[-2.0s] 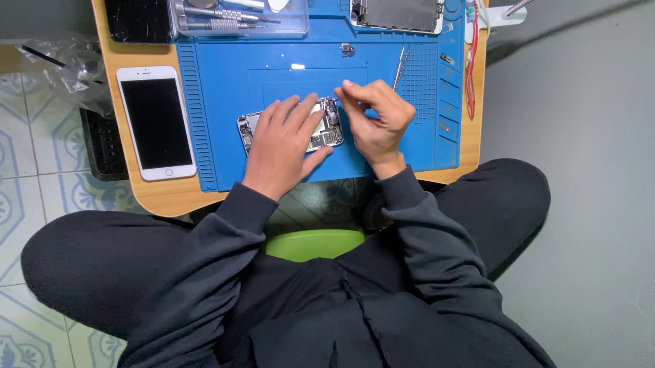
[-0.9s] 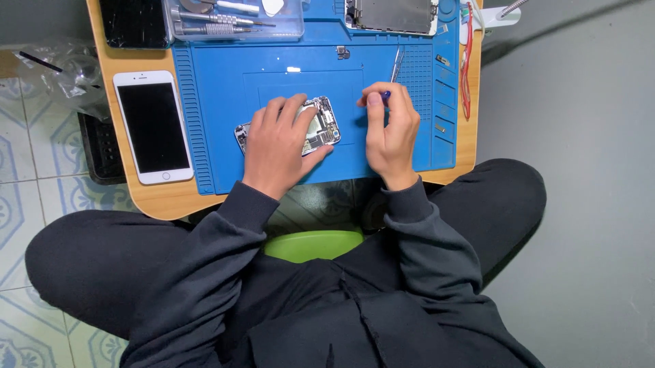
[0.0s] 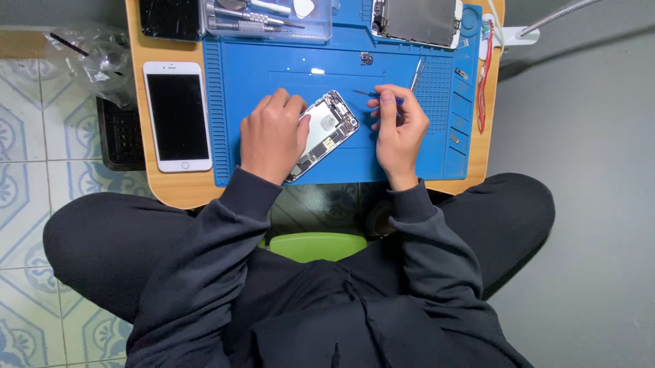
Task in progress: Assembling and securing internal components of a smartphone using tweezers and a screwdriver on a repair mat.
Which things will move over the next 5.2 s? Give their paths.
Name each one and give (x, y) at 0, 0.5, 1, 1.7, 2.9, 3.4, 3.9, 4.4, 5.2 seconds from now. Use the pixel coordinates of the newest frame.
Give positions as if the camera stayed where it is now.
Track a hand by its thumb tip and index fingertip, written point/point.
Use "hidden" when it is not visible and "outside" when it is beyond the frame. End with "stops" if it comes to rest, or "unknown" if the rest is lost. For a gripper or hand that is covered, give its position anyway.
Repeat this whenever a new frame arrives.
opened smartphone chassis: (310, 139) (327, 131) (343, 136) (338, 136) (350, 142) stops
small blue screwdriver: (379, 96) (359, 87) (353, 77) (331, 70) (392, 119) (391, 123) stops
left hand: (306, 116)/(301, 112) (309, 110)/(309, 99) (319, 132)/(324, 118) (315, 125)/(321, 109) (360, 132)/(365, 124) (358, 131)/(361, 126) stops
right hand: (388, 93)/(373, 92) (373, 85)/(361, 80) (370, 72)/(355, 70) (327, 71)/(323, 64) (403, 112)/(391, 116) (403, 117)/(390, 119) stops

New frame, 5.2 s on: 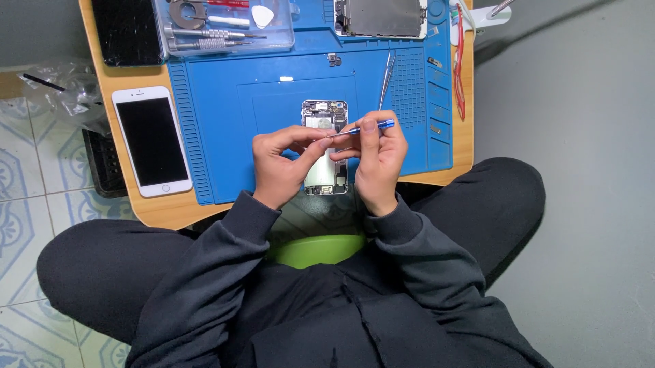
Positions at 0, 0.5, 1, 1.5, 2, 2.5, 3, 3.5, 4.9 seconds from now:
small blue screwdriver: (363, 129) (363, 127) (363, 130) (362, 132) (363, 134) (364, 134) (369, 120) (331, 90) (316, 103)
left hand: (330, 138)/(328, 135) (330, 137)/(330, 132) (328, 136)/(328, 132) (330, 137)/(330, 133) (328, 137)/(329, 135) (328, 137)/(328, 137) (322, 131)/(313, 114) (314, 135)/(307, 120) (314, 138)/(309, 120)
right hand: (371, 122)/(360, 125) (375, 120)/(361, 123) (378, 123)/(360, 126) (377, 126)/(361, 129) (377, 128)/(362, 131) (376, 126)/(361, 131) (380, 114)/(365, 117) (320, 88)/(318, 97) (310, 100)/(307, 101)

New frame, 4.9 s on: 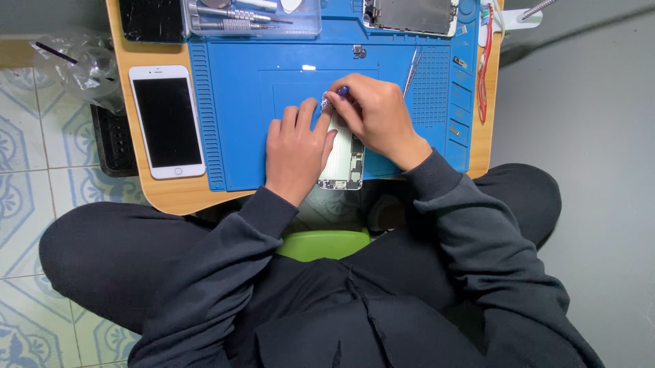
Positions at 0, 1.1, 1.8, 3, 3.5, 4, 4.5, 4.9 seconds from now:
small blue screwdriver: (339, 95) (327, 97) (322, 88) (329, 95) (333, 95) (339, 96) (341, 96) (423, 75)
right hand: (332, 92)/(329, 93) (331, 96)/(317, 84) (336, 81)/(319, 68) (335, 85)/(332, 74) (333, 88)/(324, 80) (334, 84)/(332, 83) (335, 88)/(335, 86) (415, 65)/(426, 72)

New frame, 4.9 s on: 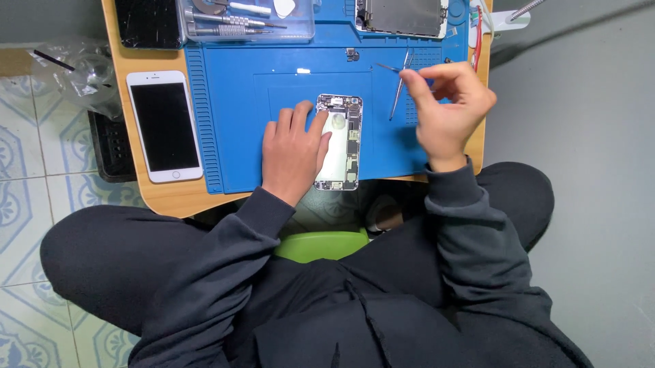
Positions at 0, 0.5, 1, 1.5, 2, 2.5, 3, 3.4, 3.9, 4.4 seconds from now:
small blue screwdriver: (406, 74) (479, 75) (450, 69) (444, 73) stops
curved metal tweezers: (398, 88) (398, 88) (398, 88) (407, 87) (374, 106) (352, 111) (351, 109) (354, 110) stops
right hand: (405, 67)/(417, 73) (463, 70)/(465, 75) (437, 79)/(436, 80) (411, 62)/(413, 85) (368, 106)/(365, 102) (355, 110)/(349, 108) (355, 106)/(348, 105) (359, 109)/(352, 109) stops

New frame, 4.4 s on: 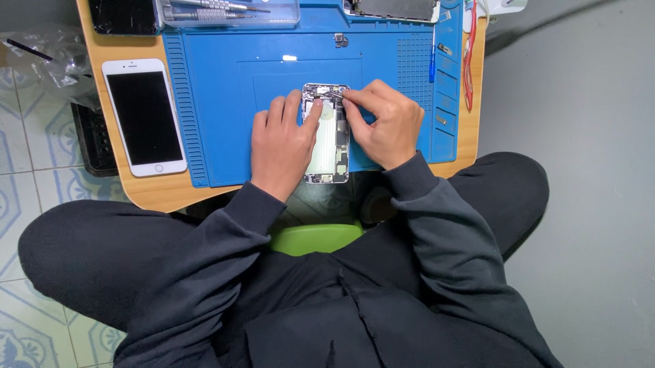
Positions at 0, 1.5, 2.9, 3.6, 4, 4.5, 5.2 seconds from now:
curved metal tweezers: (341, 96) (348, 108) (343, 100) (344, 100) (345, 99) (346, 100) (368, 94)
right hand: (346, 97)/(342, 96) (347, 105)/(343, 100) (351, 100)/(345, 99) (351, 102)/(344, 102) (353, 100)/(346, 100) (354, 100)/(347, 101) (366, 92)/(362, 89)

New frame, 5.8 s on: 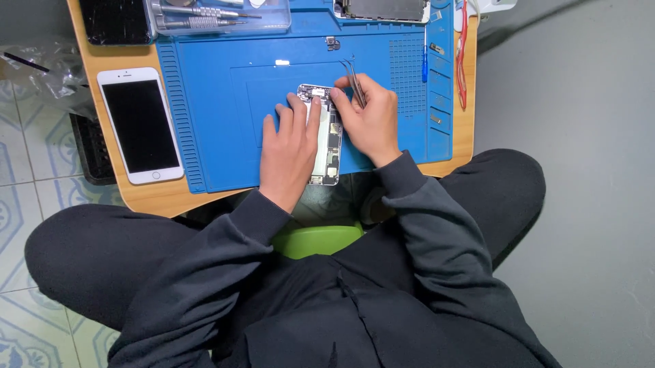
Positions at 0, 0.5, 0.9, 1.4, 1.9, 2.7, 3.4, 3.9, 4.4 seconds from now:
curved metal tweezers: (356, 87) (350, 82) (349, 80) (342, 83) (353, 86) (329, 116) (330, 111) (344, 98) (401, 79)
left hand: (307, 131)/(315, 101) (301, 127)/(314, 104) (300, 125)/(313, 103) (294, 129)/(303, 95) (297, 126)/(305, 96) (298, 126)/(304, 99) (299, 126)/(306, 102) (299, 126)/(305, 100) (289, 128)/(297, 112)
right hand: (334, 91)/(336, 86) (328, 92)/(331, 86) (321, 90)/(331, 91) (321, 93)/(330, 91) (332, 90)/(334, 84) (326, 111)/(318, 105) (329, 113)/(322, 102) (329, 110)/(336, 89) (400, 74)/(401, 71)

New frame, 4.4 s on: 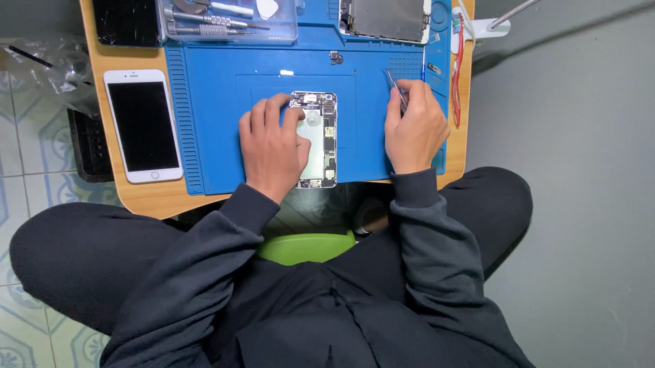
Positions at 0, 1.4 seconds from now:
curved metal tweezers: (399, 94) (372, 93)
right hand: (399, 90)/(400, 87) (226, 3)/(241, 5)

